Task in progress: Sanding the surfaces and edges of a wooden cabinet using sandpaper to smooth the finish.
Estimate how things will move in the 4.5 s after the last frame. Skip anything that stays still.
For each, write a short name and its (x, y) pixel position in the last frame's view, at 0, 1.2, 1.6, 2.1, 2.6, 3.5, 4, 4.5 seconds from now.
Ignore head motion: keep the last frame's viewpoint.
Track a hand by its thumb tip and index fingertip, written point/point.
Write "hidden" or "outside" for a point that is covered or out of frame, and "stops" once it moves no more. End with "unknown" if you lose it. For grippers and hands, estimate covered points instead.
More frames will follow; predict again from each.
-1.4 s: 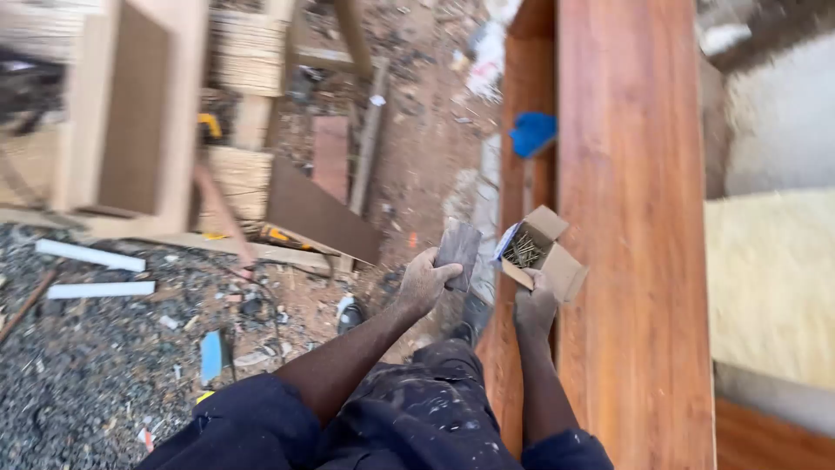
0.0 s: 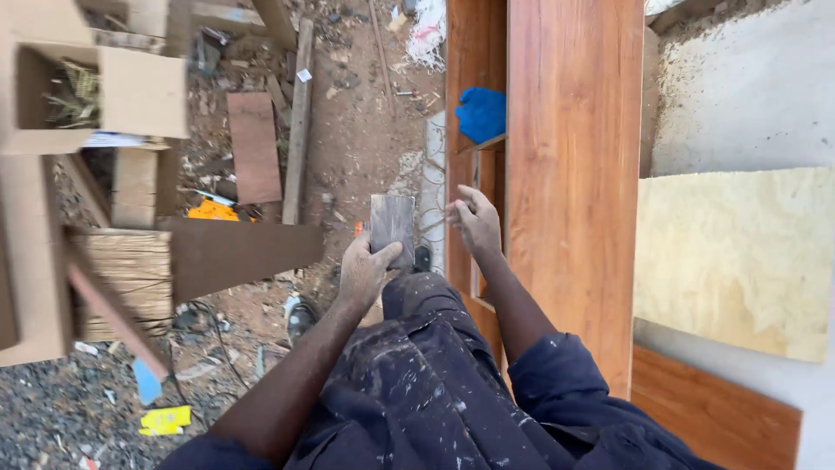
folded gray sandpaper: (393, 230) (407, 102) (437, 84) (539, 199) (541, 372) (487, 430) (406, 461) (395, 434)
left hand: (400, 243)/(391, 243) (413, 101)/(409, 112) (438, 90)/(438, 98) (515, 182)/(493, 179) (504, 266)/(494, 268) (440, 401)/(440, 399) (408, 439)/(402, 432) (409, 414)/(408, 412)
right hand: (459, 201)/(459, 188) (431, 117)/(432, 124) (437, 78)/(433, 89) (549, 195)/(549, 197) (552, 371)/(544, 382) (481, 425)/(487, 429) (440, 458)/(444, 453) (449, 446)/(461, 432)

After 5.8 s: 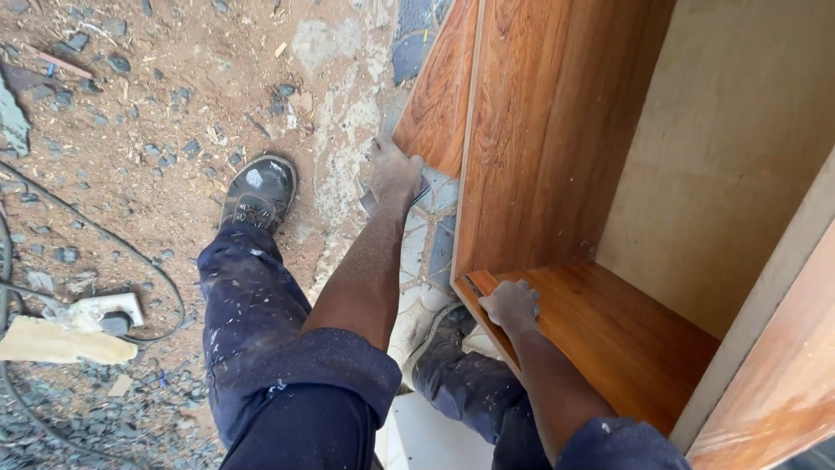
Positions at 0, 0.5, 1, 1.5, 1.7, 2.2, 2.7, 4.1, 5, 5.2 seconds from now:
folded gray sandpaper: (395, 196) (388, 202) (432, 211) (440, 278) (536, 317) outside outside outside (794, 366) (820, 387)
brown wooden cabinet: (652, 209) (661, 167) (638, 178) (661, 226) (661, 226) (661, 226) outside (676, 109) (627, 225) (633, 239)
loose wood-grain board: (437, 102) (451, 92) (456, 127) (456, 127) (456, 127) (456, 127) (456, 127) hidden hidden hidden
left hand: (413, 162)/(390, 141) (422, 161)/(399, 149) (459, 185)/(443, 181) (446, 201)/(457, 231) (512, 202)/(529, 247) outside outside outside (734, 361)/(628, 316) (787, 415)/(667, 360)
right hand: (483, 300)/(504, 296) (495, 305)/(518, 301) (484, 298)/(510, 295) (489, 265)/(473, 253) (541, 353)/(546, 276) outside outside outside outside outside

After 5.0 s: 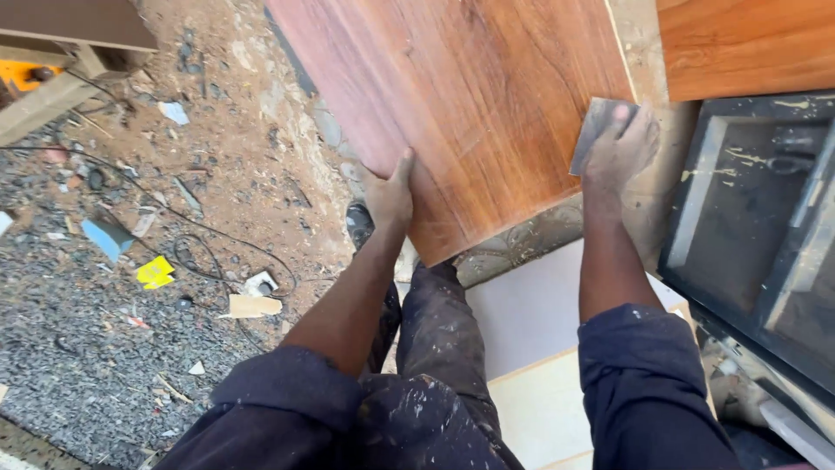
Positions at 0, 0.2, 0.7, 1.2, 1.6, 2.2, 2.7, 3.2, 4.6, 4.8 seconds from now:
folded gray sandpaper: (599, 133) (600, 139) (610, 139) (534, 176) (462, 204) (404, 213) (447, 234) (435, 254) (428, 217) (466, 208)
brown wooden cabinet: (463, 98) (460, 106) (464, 92) (414, 111) (355, 122) (281, 65) (313, 62) (342, 161) (409, 170) (408, 168)
left hand: (411, 151)/(357, 157) (403, 164)/(382, 171) (431, 208)/(421, 208) (352, 217)/(342, 217) (288, 234)/(289, 234) (218, 239)/(221, 241) (261, 272)/(263, 269) (256, 297)/(253, 283) (453, 325)/(444, 272) (449, 340)/(442, 267)
right hand: (623, 109)/(647, 101) (580, 116)/(651, 98) (588, 123)/(638, 122) (516, 166)/(564, 168) (442, 190)/(495, 199) (376, 201)/(437, 214) (417, 222)/(478, 231) (412, 243)/(465, 252) (379, 247)/(467, 193) (466, 245)/(483, 210)

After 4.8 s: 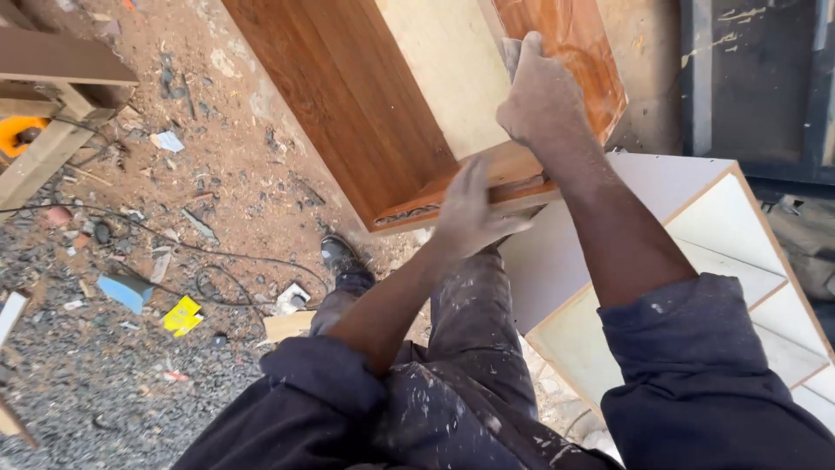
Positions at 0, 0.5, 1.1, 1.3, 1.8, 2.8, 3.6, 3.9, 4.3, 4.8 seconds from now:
folded gray sandpaper: (513, 59) (450, 118) (459, 152) (457, 152) (478, 136) (470, 155) (431, 163) (467, 156) (520, 131) (547, 193)
brown wooden cabinet: (424, 91) (429, 95) (416, 76) (422, 84) (438, 96) (415, 97) (371, 96) (402, 89) (449, 72) (445, 111)
left hand: (526, 219)/(495, 153) (495, 222)/(493, 171) (433, 238)/(427, 199) (429, 236)/(425, 199) (444, 225)/(431, 193) (414, 244)/(407, 203) (356, 243)/(344, 236) (391, 234)/(377, 224) (452, 217)/(433, 205) (420, 193)/(409, 196)
right hand: (522, 101)/(531, 56) (429, 134)/(456, 148) (443, 167)/(470, 181) (442, 168)/(467, 183) (466, 153)/(492, 164) (455, 168)/(480, 175) (418, 176)/(441, 185) (456, 166)/(475, 174) (511, 138)/(529, 152) (517, 189)/(571, 186)

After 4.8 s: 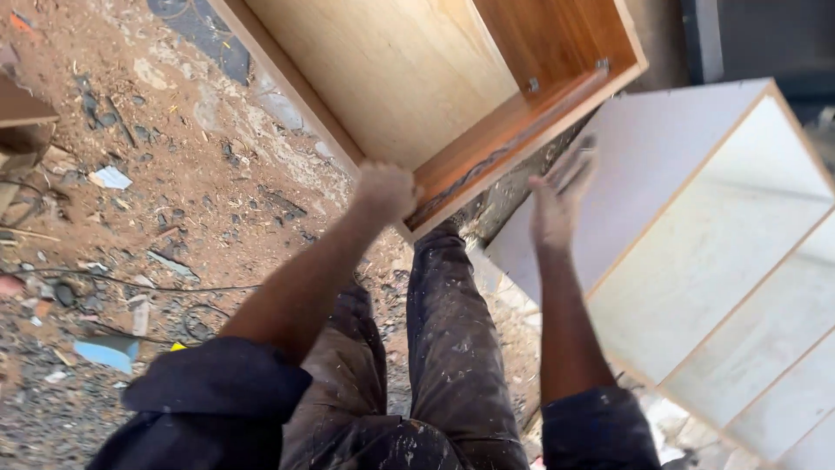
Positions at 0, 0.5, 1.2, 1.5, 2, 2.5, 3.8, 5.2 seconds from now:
folded gray sandpaper: (569, 162) (465, 208) (581, 116) (430, 233) (449, 219) (496, 176) (473, 187) (528, 170)
brown wooden cabinet: (424, 85) (406, 92) (385, 63) (379, 61) (368, 67) (378, 56) (377, 102) (366, 95)
left hand: (413, 190)/(400, 196) (411, 168)/(399, 172) (403, 166)/(385, 183) (411, 161)/(394, 176) (410, 159)/(394, 170) (408, 165)/(392, 176) (403, 162)/(389, 181) (409, 160)/(395, 179)
right hand: (532, 165)/(597, 148) (455, 201)/(484, 205) (585, 115)/(604, 106) (451, 224)/(455, 218) (447, 200)/(479, 209) (478, 166)/(531, 165) (474, 199)/(461, 190) (532, 141)/(552, 139)

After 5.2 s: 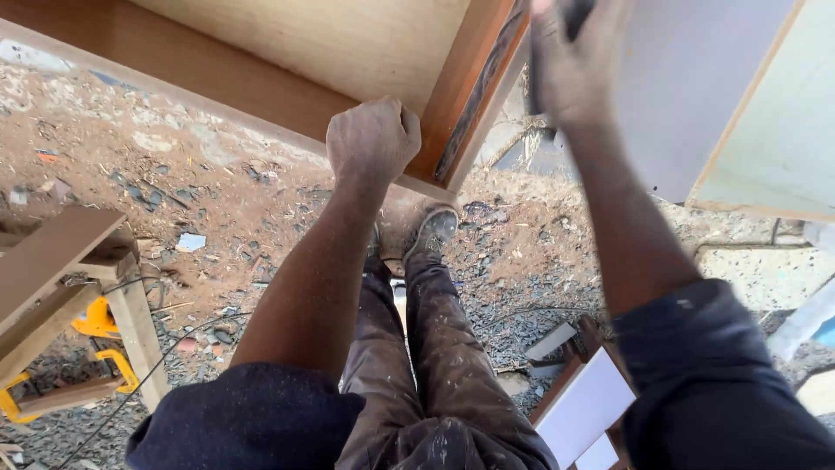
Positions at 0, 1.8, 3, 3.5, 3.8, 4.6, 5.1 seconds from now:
folded gray sandpaper: (555, 46) hidden hidden (545, 29) (505, 112) (477, 128) (464, 150)
brown wooden cabinet: (307, 65) (287, 43) (326, 81) (327, 83) (305, 56) (312, 35) (358, 52)
right hand: outside (556, 10)/(554, 5) unknown

